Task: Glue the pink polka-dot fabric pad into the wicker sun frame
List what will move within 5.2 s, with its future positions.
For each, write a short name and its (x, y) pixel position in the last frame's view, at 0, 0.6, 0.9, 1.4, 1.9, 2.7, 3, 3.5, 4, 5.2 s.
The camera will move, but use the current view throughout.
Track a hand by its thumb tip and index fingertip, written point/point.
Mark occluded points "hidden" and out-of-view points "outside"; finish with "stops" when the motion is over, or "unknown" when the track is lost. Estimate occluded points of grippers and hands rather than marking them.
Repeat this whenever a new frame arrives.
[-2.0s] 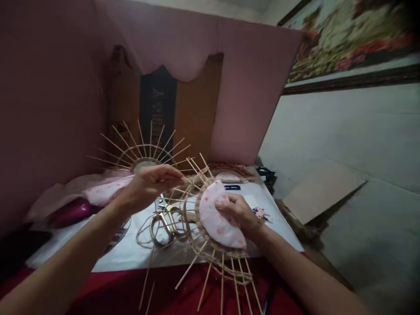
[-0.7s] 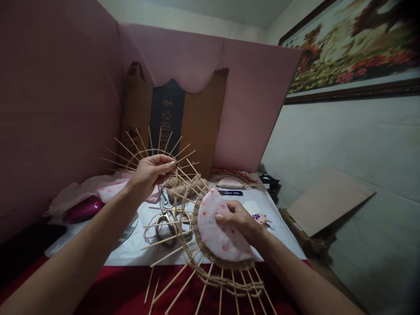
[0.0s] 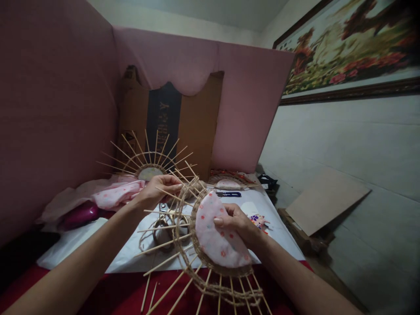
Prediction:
wicker sun frame with pink polka-dot pad: (213, 234) (216, 237) (215, 236) (214, 238) (222, 247) (217, 223) (216, 212) (217, 215) (209, 228) (208, 228)
left hand: (187, 186)/(181, 188) (182, 181)/(182, 180) (181, 169)/(177, 166) (201, 186)/(206, 183) (188, 176)/(194, 171) (198, 201)/(199, 202) (193, 203)/(194, 205) (180, 194)/(179, 190) (179, 170)/(179, 166) (190, 147)/(186, 150)
right hand: (215, 222)/(214, 223) (218, 223)/(216, 225) (216, 222)/(217, 225) (213, 223)/(212, 225) (223, 234)/(220, 234) (225, 210)/(219, 210) (226, 196)/(223, 200) (226, 200)/(222, 203) (218, 217)/(212, 217) (215, 217)/(213, 218)

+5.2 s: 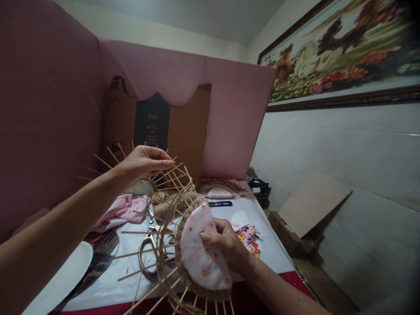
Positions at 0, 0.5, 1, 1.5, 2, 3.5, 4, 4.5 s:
left hand: (177, 164)/(172, 166) (186, 194)/(182, 197) (172, 193)/(176, 196) (165, 170)/(165, 171) (172, 166)/(168, 168) (148, 200)/(146, 207) unknown

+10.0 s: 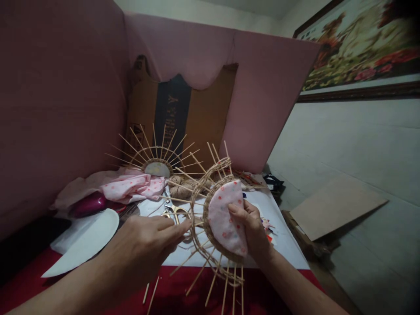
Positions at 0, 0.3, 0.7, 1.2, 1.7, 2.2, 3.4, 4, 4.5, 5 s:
wicker sun frame with pink polka-dot pad: (219, 219) (232, 207) (236, 206) (237, 205) (235, 208) (229, 210) (214, 214) (202, 217) (210, 190) (198, 193)
left hand: (175, 232)/(193, 229) (172, 222)/(183, 218) (164, 216)/(174, 210) (158, 220)/(169, 209) unknown
right hand: (231, 205)/(229, 207) (244, 194)/(241, 193) (248, 192)/(245, 191) (249, 192)/(247, 191) (246, 192)/(239, 193) (241, 193)/(232, 194) (228, 201)/(226, 196) (218, 209)/(217, 207) (224, 204)/(222, 204) (232, 200)/(226, 198)

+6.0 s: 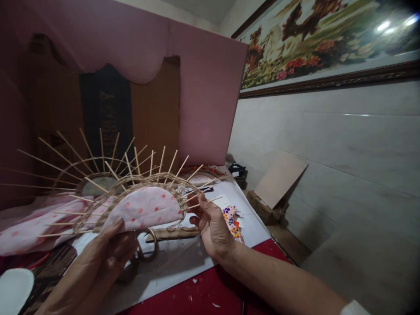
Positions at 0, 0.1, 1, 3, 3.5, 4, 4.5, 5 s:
wicker sun frame with pink polka-dot pad: (143, 203) (143, 203) (144, 201) (151, 206) (150, 206) (153, 206) (160, 212) (190, 178)
left hand: (129, 226)/(128, 222) (129, 225)/(127, 223) (131, 225)/(123, 230) unknown
right hand: (200, 195)/(195, 200) (199, 196)/(192, 204) (200, 194)/(193, 199) (218, 187)/(195, 184) (219, 188)/(192, 192) (192, 205)/(181, 210) (186, 210)/(176, 210) (208, 187)/(206, 180)

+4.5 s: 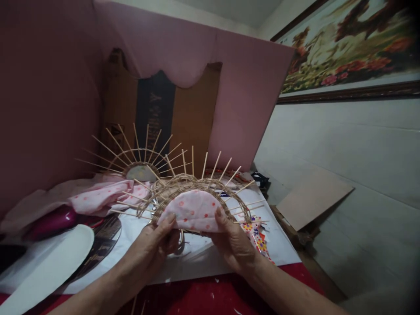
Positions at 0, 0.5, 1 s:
wicker sun frame with pink polka-dot pad: (194, 204) (222, 178) (225, 177)
strand of jute twine: hidden (178, 209) (207, 243)
left hand: (176, 213)/(176, 234) (174, 218)/(177, 218) (193, 268)/(210, 260)
right hand: (217, 207)/(206, 205) (240, 189)/(238, 183) (242, 186)/(240, 181)

